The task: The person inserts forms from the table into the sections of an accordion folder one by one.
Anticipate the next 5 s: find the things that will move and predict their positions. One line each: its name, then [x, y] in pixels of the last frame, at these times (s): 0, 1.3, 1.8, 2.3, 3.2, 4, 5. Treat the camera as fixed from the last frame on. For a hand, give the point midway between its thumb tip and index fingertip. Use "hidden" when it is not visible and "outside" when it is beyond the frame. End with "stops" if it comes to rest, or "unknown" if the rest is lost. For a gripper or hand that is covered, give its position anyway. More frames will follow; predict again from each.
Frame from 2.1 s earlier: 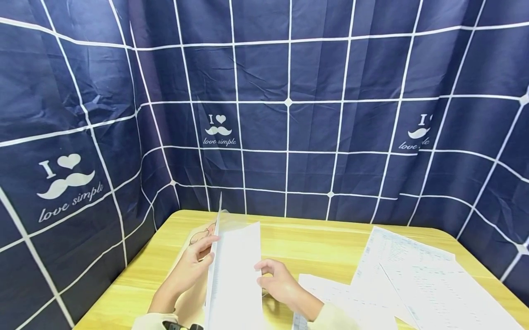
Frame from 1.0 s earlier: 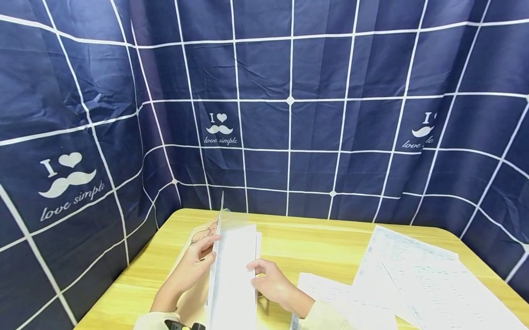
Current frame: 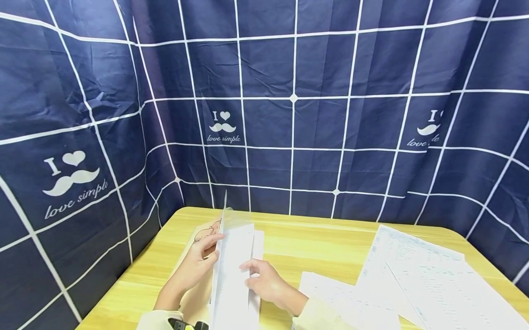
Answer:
right hand: [249, 279] [242, 279] [243, 279] [248, 280] [258, 279] [287, 288] [325, 307]

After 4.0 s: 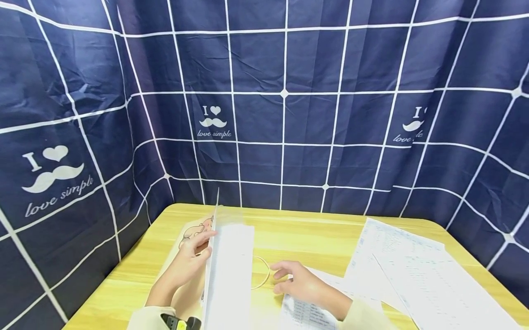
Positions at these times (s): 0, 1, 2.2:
white printed form: [331, 294] [331, 294] [331, 312]
right hand: [279, 281] [316, 298] outside

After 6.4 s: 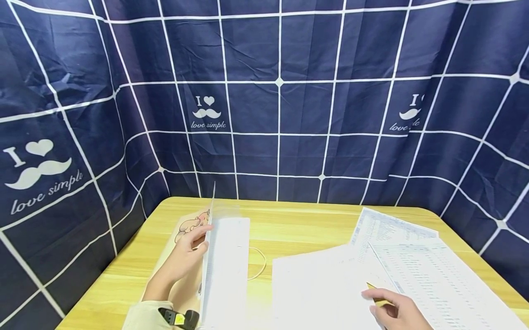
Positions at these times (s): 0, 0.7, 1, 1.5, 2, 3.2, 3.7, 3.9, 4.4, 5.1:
white printed form: [322, 296] [320, 289] [318, 285] [311, 279] [303, 275] [291, 267] [286, 264] [284, 263] [281, 263] [285, 261]
right hand: [376, 305] [378, 293] [374, 286] [362, 273] [353, 268] [341, 257] [333, 253] [331, 252] [329, 250] [333, 246]

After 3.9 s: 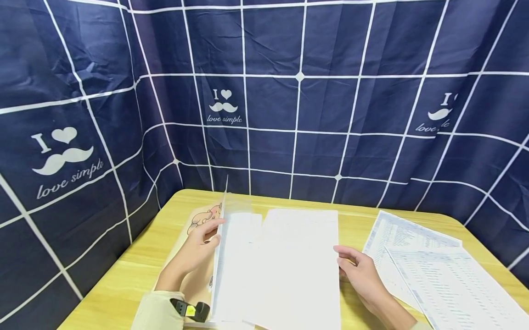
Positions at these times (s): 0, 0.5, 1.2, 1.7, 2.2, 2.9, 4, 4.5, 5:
white printed form: [296, 263] [294, 263] [298, 260] [301, 258] [306, 255] [310, 249] [294, 256] [288, 259] [282, 260]
right hand: [345, 255] [343, 253] [348, 249] [352, 247] [358, 245] [360, 239] [343, 242] [334, 243] [326, 243]

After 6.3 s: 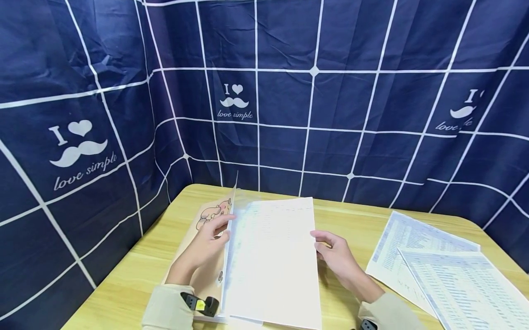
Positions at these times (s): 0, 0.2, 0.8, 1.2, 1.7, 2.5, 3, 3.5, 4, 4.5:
white printed form: [274, 258] [272, 259] [267, 259] [264, 259] [259, 259] [256, 257] [257, 256] [259, 255] [254, 256] [250, 256]
right hand: [322, 240] [319, 239] [312, 239] [304, 239] [295, 239] [291, 236] [291, 235] [294, 236] [287, 236] [281, 236]

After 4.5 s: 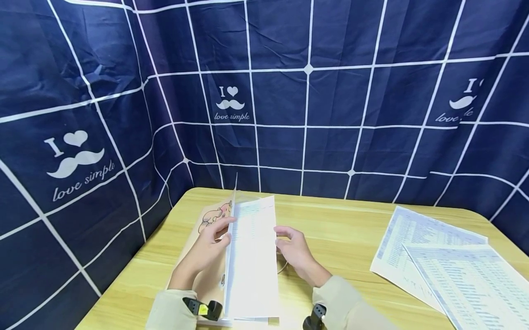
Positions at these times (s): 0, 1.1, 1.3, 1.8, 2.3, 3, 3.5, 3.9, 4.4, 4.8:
right hand: [283, 236] [278, 236] [277, 236] [280, 237] [276, 237] [278, 236] [274, 237] [271, 237] [268, 236] [265, 237]

